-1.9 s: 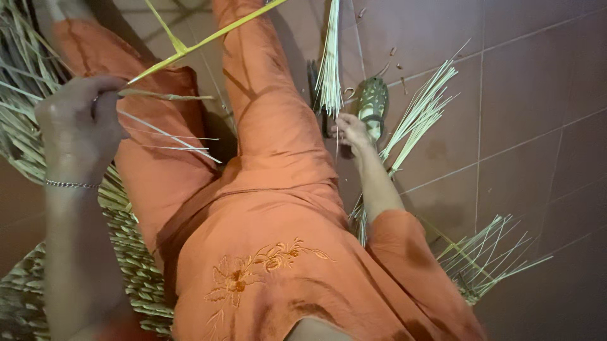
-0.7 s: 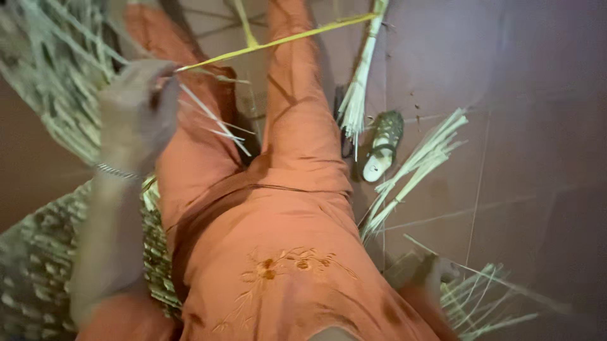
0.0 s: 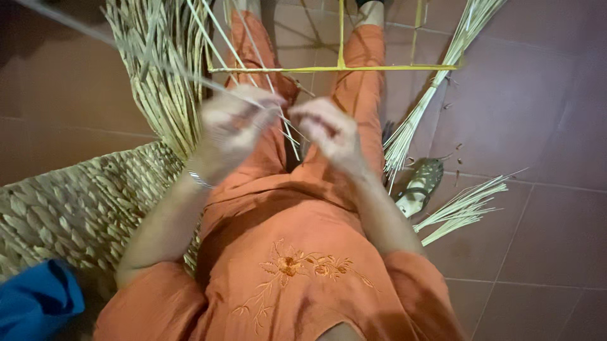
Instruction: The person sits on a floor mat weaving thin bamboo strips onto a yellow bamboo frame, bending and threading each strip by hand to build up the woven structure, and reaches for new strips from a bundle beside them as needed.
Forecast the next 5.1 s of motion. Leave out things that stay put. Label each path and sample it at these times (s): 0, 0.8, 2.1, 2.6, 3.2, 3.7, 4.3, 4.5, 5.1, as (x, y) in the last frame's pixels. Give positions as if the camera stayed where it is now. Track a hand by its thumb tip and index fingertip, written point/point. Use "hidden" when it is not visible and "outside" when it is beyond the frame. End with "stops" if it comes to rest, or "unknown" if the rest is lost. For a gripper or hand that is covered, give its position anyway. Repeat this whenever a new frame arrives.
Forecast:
thin pale bamboo strip: (156, 66) (265, 34) (273, 44) (272, 39) (274, 37) (260, 35) (268, 24) (276, 27) (293, 27)
short tan wrapping strand: (299, 87) (288, 87) (285, 43) (273, 32) (286, 81) (287, 79) (286, 85) (295, 63) (324, 44)
left hand: (274, 105)/(277, 96) (266, 32)/(269, 11) (282, 63)/(280, 52) (277, 63)/(283, 59) (281, 66)/(278, 63) (281, 60)/(281, 54) (285, 52)/(287, 53) (280, 73)/(282, 58) (280, 73)/(290, 73)
right hand: (308, 122)/(301, 113) (295, 100)/(293, 102) (337, 26)/(304, 45) (284, 85)/(289, 74) (284, 83)/(287, 75) (288, 82)/(291, 83) (297, 94)/(298, 86) (314, 55)/(322, 55) (300, 72)/(305, 69)

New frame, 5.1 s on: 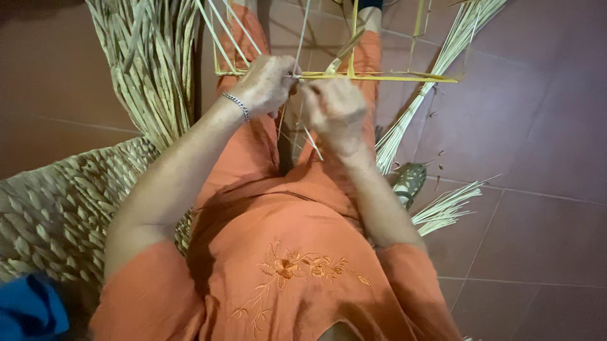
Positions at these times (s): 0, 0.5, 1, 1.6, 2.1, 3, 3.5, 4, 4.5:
yellow box-shaped frame: (351, 72) (351, 71) (353, 72) (350, 73) (350, 80) (357, 87) (346, 80) stops
thin pale bamboo strip: (303, 36) (294, 32) (317, 30) (301, 39) (297, 46) (304, 44) (284, 28) stops
thin pale bamboo strip: hidden hidden hidden hidden hidden hidden hidden (390, 186) (405, 251)
short tan wrapping strand: (340, 59) (311, 74) (323, 61) (309, 88) (317, 105) (339, 102) (328, 95) stops
left hand: (287, 80)/(296, 81) (299, 79)/(298, 53) (294, 79)/(304, 76) (290, 81)/(300, 70) (295, 87)/(310, 77) (310, 85)/(320, 85) (300, 81)/(306, 81) stops
right hand: (309, 82)/(315, 80) (322, 71)/(332, 70) (332, 48)/(339, 49) (307, 101)/(319, 84) (328, 120)/(331, 118) (411, 162)/(406, 166) (406, 154)/(404, 162) (389, 179)/(388, 181) (388, 272)/(391, 269)

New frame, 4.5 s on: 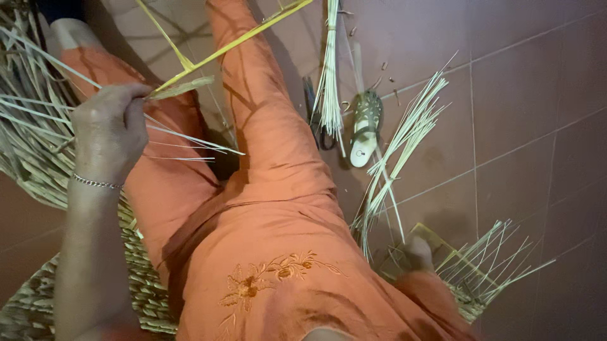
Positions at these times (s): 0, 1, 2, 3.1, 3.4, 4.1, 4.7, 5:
yellow box-shaped frame: (188, 65) (173, 63) (173, 63) (179, 58) (181, 57) (176, 58) stops
thin pale bamboo strip: (61, 64) (49, 66) (49, 66) (43, 55) (51, 53) (43, 59) (41, 63) (47, 61)
thin pale bamboo strip: (385, 178) (21, 137) (100, 40) (108, 49) (126, 39) (111, 54) (112, 50) (112, 39)
short tan wrapping strand: (182, 88) hidden (177, 90) (140, 32) (165, 95) (162, 98) (189, 85) (158, 64)
left hand: (136, 99)/(143, 94) (76, 137)/(67, 113) (127, 64)/(125, 59) (150, 80)/(157, 71) (156, 80)/(156, 76) (149, 84)/(147, 78) (155, 95)/(146, 64) (160, 83)/(142, 65)
right hand: (378, 206)/(381, 201) (196, 141)/(184, 135) (191, 98)/(192, 94) (171, 106)/(162, 95) (167, 101)/(164, 96) (155, 107)/(152, 106) (185, 86)/(171, 71) (157, 45)/(162, 45)

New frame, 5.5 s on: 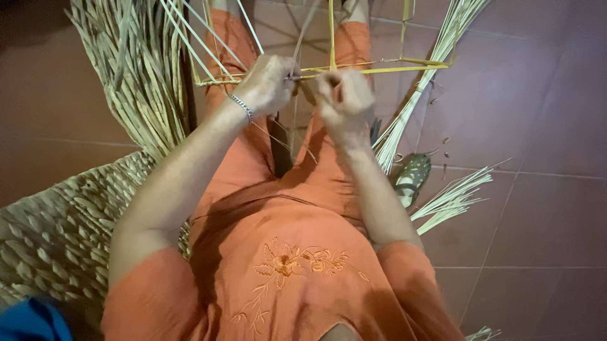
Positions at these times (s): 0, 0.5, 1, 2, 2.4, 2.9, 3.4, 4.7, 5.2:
yellow box-shaped frame: (333, 67) (330, 68) (332, 69) (326, 80) (335, 80) (332, 79) (331, 80) (327, 80) (330, 75)
thin pale bamboo strip: (251, 30) (250, 30) (249, 26) (280, 44) (286, 48) (282, 43) (282, 49) hidden (298, 70)
thin pale bamboo strip: (303, 33) (287, 34) (306, 32) (287, 36) (278, 37) (275, 33) (274, 36) (252, 45) (297, 60)
thin pale bamboo strip: hidden hidden hidden hidden hidden hidden (394, 185) (424, 339) (383, 275)
short tan wrapping strand: (308, 87) (309, 70) (311, 84) (308, 99) (317, 97) (316, 96) (315, 96) (312, 92) (314, 89)
left hand: (287, 81)/(296, 80) (296, 81)/(293, 58) (295, 78)/(302, 76) (291, 87)/(299, 86) (303, 86)/(311, 87) (302, 84)/(308, 85) (299, 86)/(306, 87) (299, 83)/(307, 75) (315, 129)/(326, 98)
right hand: (318, 73)/(324, 70) (322, 60)/(326, 53) (320, 81)/(324, 78) (392, 125)/(392, 124) (387, 145)/(389, 144) (384, 146)/(389, 142) (389, 181)/(386, 182) (433, 302)/(436, 303) (331, 173)/(330, 169)

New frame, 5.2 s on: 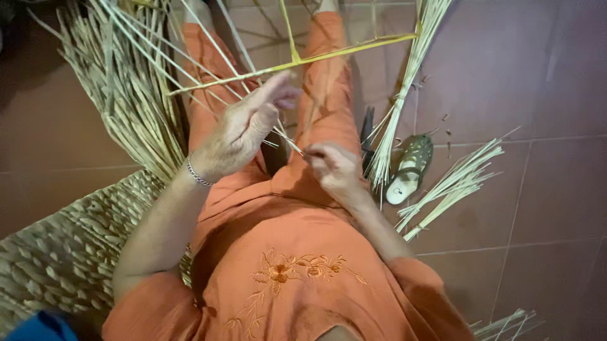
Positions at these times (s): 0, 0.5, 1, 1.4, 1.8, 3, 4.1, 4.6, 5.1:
thin pale bamboo strip: (216, 47) (216, 47) (216, 47) (216, 47) (198, 22) (202, 32) outside (175, 9) (168, 2)
thin pale bamboo strip: (239, 43) (239, 43) (239, 43) (239, 43) (228, 15) (233, 27) outside outside outside
thin pale bamboo strip: (383, 255) (188, 59) outside (261, 35) (261, 38) (264, 42) (239, 3) (257, 16) outside
short tan wrapping strand: (284, 75) (286, 72) (282, 77) (290, 77) (284, 62) (286, 78) (282, 74) (284, 65) (280, 57)
left hand: (272, 107)/(281, 75) (157, 46)/(151, 29) outside (259, 32)/(261, 25) (264, 47)/(258, 35) (278, 60)/(281, 58) (277, 59)/(273, 57) (278, 66)/(285, 43) (281, 61)/(275, 54)
right hand: (316, 158)/(313, 153) (300, 91)/(302, 76) (289, 92)/(293, 86) (304, 84)/(305, 77) (298, 57)/(302, 52) (291, 81)/(289, 77) (284, 83)/(284, 69) (294, 64)/(300, 61) (286, 43)/(291, 40)

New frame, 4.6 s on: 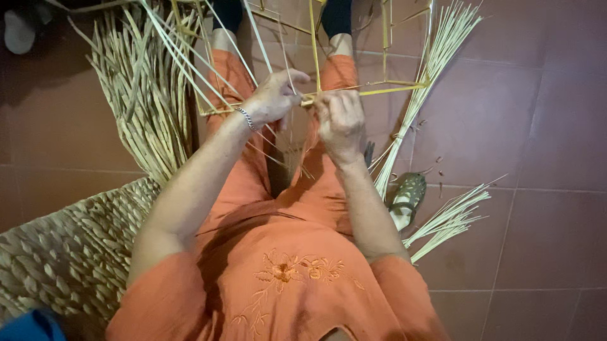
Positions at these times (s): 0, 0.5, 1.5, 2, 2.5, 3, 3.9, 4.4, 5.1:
yellow box-shaped frame: (319, 95) (315, 91) (336, 39) (327, 44) stops
thin pale bamboo strip: (285, 57) (278, 41) hidden hidden hidden hidden hidden hidden hidden
long dried water hyacinth strand: hidden hidden hidden hidden hidden hidden (175, 64) (198, 56) (211, 57)
left hand: (299, 101)/(307, 82) (302, 97)/(297, 90) (313, 59)/(295, 14) (156, 82)/(146, 76) (136, 131)/(135, 131) (153, 131)/(148, 124) (154, 95)/(148, 84) (175, 130)/(173, 126) (167, 96)/(171, 90)
right hand: (315, 102)/(322, 100) (310, 83)/(315, 81) (319, 69)/(312, 63) (317, 65)/(312, 59) (315, 65)/(312, 58) (314, 65)/(308, 58) stops

